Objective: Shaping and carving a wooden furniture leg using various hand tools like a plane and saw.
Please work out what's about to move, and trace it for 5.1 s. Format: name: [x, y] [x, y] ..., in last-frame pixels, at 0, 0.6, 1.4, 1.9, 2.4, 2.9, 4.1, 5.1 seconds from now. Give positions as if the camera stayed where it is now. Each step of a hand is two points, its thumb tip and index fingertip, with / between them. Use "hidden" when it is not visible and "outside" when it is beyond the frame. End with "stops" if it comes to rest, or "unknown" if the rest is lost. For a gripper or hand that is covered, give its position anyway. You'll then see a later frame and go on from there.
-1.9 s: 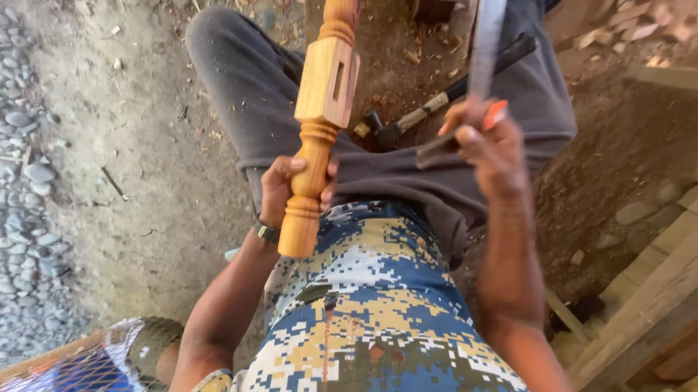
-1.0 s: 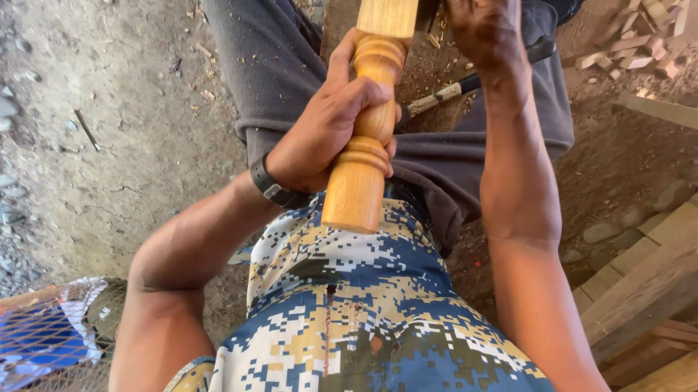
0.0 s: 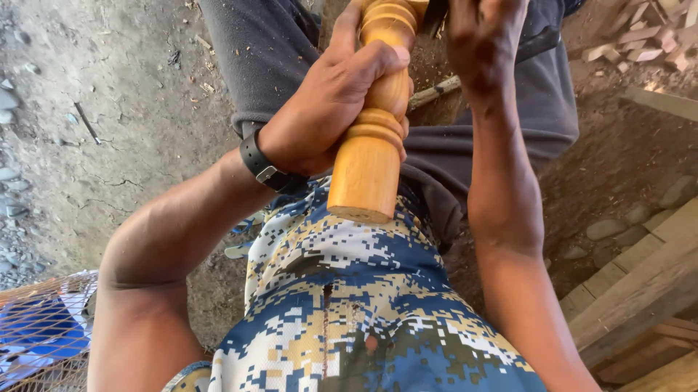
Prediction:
turned wooden furniture leg: [384, 65] [384, 62] outside outside outside stops
metal try square: [434, 16] [429, 30] [495, 93] [472, 96] [398, 99] [288, 60] [364, 77] [428, 78]
red pen: hidden [475, 11] [573, 112] [556, 97] [522, 98] [542, 155] [394, 116] [394, 116]
black-handled claw hammer: [447, 87] [447, 87] [447, 87] [447, 87] [447, 87] [575, 146] hidden hidden
left hand: [391, 64]/outside [397, 70]/[383, 1] [366, 11]/outside outside [390, 90]/[388, 78] [281, 82]/[280, 69] [342, 87]/[349, 60] [415, 18]/outside
right hand: outside outside/[454, 22] [551, 114]/[549, 104] [539, 107]/[535, 96] [523, 99]/[539, 73] [570, 141]/[575, 167] [412, 128]/[422, 120] [499, 53]/[500, 35]

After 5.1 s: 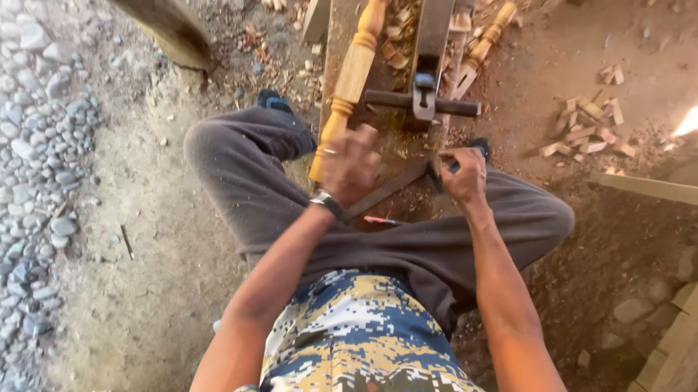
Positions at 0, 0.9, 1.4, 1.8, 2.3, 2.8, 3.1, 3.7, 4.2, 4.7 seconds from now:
turned wooden furniture leg: [354, 72] [332, 64] [332, 61] [412, 82] stops
long wooden hand plane with crossbar: [430, 60] [498, 113] [428, 83] [389, 101] [387, 90] [396, 58] [385, 112] [403, 53] [397, 47] [398, 35]
left hand: [373, 151]/[368, 127] [353, 132]/[325, 91] [362, 115]/[323, 81] [371, 166]/[370, 97] [372, 111]/[372, 68] [383, 75]/[374, 45] [369, 151]/[371, 110] [387, 74]/[390, 26] [380, 83]/[379, 39] [389, 78]/[377, 26]
right hand: [442, 166]/[439, 155] [448, 214]/[480, 172] [404, 202]/[414, 151] [389, 154]/[399, 115] [375, 103]/[411, 66] [377, 64]/[410, 46] [400, 137]/[405, 103] [384, 71]/[422, 25] [379, 85]/[416, 35] [400, 57]/[412, 21]

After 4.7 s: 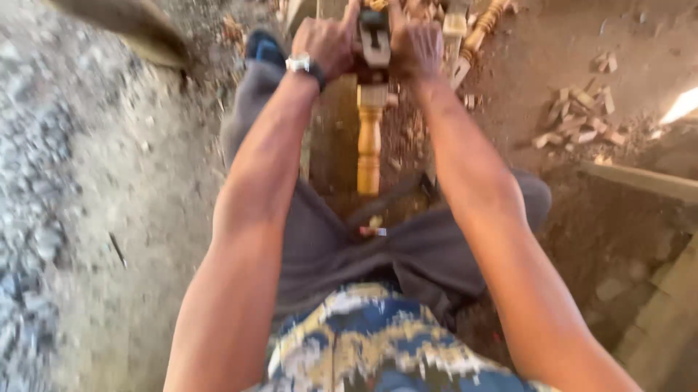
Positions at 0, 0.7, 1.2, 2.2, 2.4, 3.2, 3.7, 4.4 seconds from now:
turned wooden furniture leg: [372, 100] [372, 100] [372, 100] [372, 100] [372, 100] [372, 100] [361, 71] [369, 97]
metal try square: [390, 198] [390, 198] [390, 198] [390, 198] [390, 198] [390, 198] [390, 198] [406, 182]
long wooden hand plane with crossbar: [374, 24] [356, 87] [373, 60] [376, 79] [386, 27] [386, 6] [450, 55] [377, 96]
left hand: [366, 73]/[350, 15] [345, 141]/[342, 93] [354, 73]/[350, 36] [355, 118]/[359, 76] [354, 55]/[354, 22] [363, 18]/[367, 9] [370, 179]/[344, 155] [318, 203]/[302, 173]
right hand: [377, 50]/[388, 10] [362, 128]/[378, 85] [353, 70]/[391, 36] [379, 109]/[397, 70] [372, 46]/[395, 23] [373, 56]/[399, 17] [414, 118]/[451, 64] [417, 164]/[430, 148]

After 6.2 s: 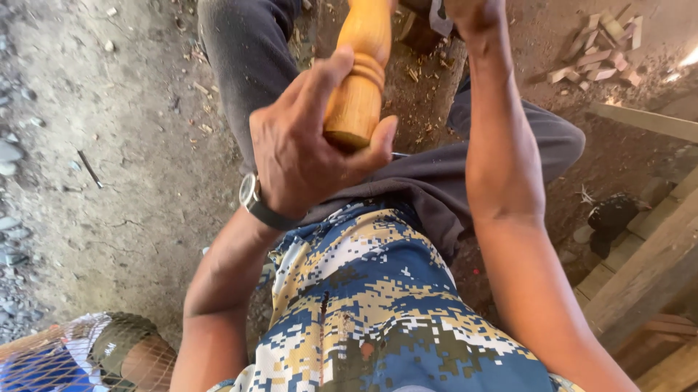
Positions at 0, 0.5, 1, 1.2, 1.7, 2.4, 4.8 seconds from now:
turned wooden furniture leg: [366, 38] [407, 35] outside outside outside outside outside
metal try square: hidden hidden hidden [425, 38] [440, 97] stops
long wooden hand plane with crossbar: [428, 20] [428, 20] [428, 20] [428, 20] [428, 20] [566, 6] outside
left hand: [387, 119]/[348, 58] [398, 152]/[410, 97] [334, 116]/[333, 79] [262, 121]/[260, 67] [331, 86]/[313, 39] [426, 70]/[407, 13] outside

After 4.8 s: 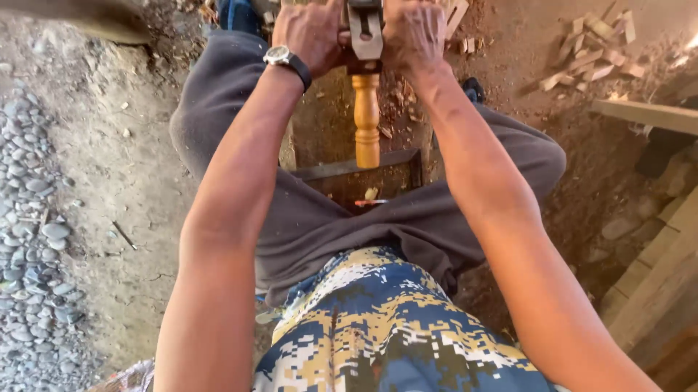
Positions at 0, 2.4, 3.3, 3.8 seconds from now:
turned wooden furniture leg: [365, 93] [365, 93] [365, 93] [340, 41]
long wooden hand plane with crossbar: [365, 17] [365, 25] outside [433, 43]
left hand: [351, 33]/[334, 1] [350, 36]/[334, 8] [355, 24]/outside [344, 161]/[317, 135]

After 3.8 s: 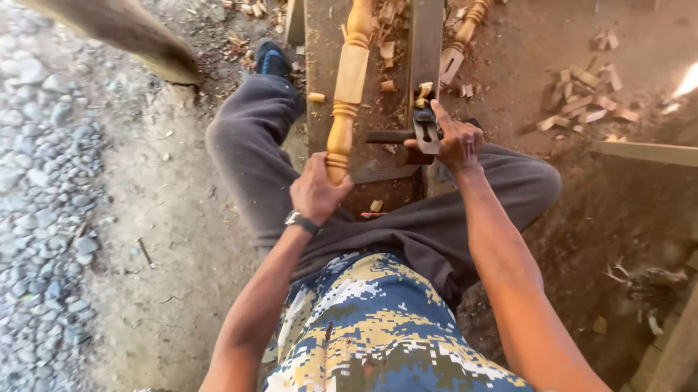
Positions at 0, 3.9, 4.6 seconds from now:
turned wooden furniture leg: [351, 74] [314, 81] [322, 65]
long wooden hand plane with crossbar: [425, 78] [394, 71] [394, 71]
left hand: [349, 180]/[327, 157] [296, 152]/[293, 129] [273, 164]/[270, 125]
right hand: [406, 142]/[435, 97] [412, 81]/[431, 43] [441, 167]/[438, 158]

